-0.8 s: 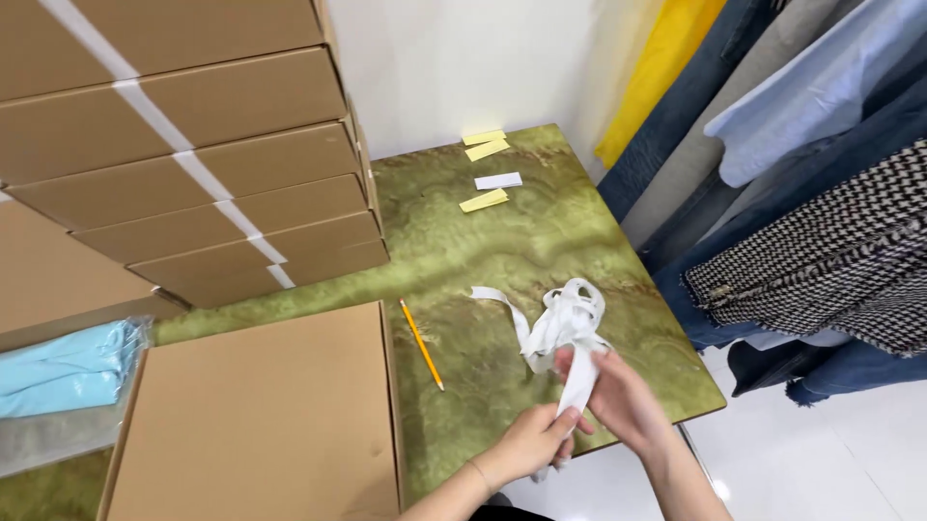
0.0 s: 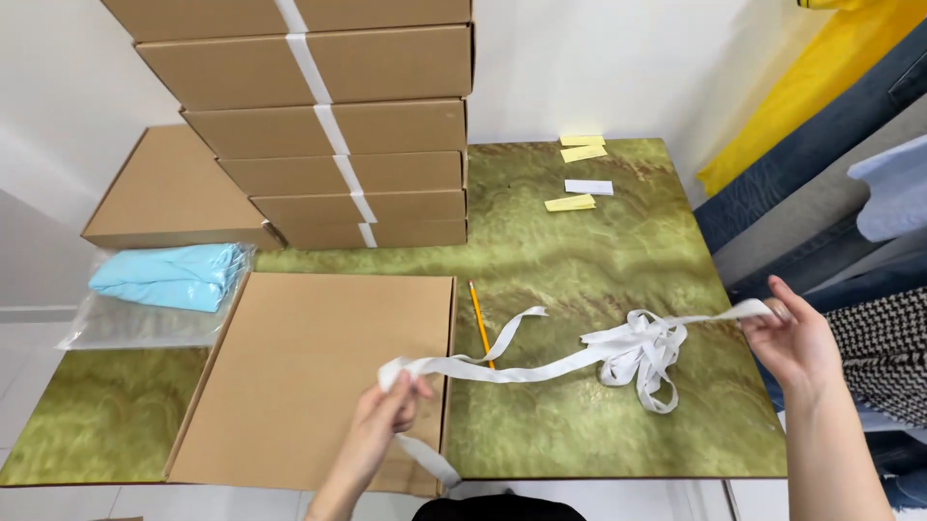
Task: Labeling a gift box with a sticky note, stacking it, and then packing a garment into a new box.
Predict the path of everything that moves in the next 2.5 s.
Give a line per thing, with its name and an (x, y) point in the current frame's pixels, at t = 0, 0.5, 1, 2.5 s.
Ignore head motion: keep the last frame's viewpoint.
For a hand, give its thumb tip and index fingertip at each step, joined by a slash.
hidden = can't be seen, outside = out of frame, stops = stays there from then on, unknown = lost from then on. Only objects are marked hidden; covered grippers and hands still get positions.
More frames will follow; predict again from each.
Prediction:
white ribbon strip: (543, 370) outside outside outside
left hand: (403, 375)/(428, 397) outside outside outside
right hand: (773, 288)/(778, 282) outside outside outside

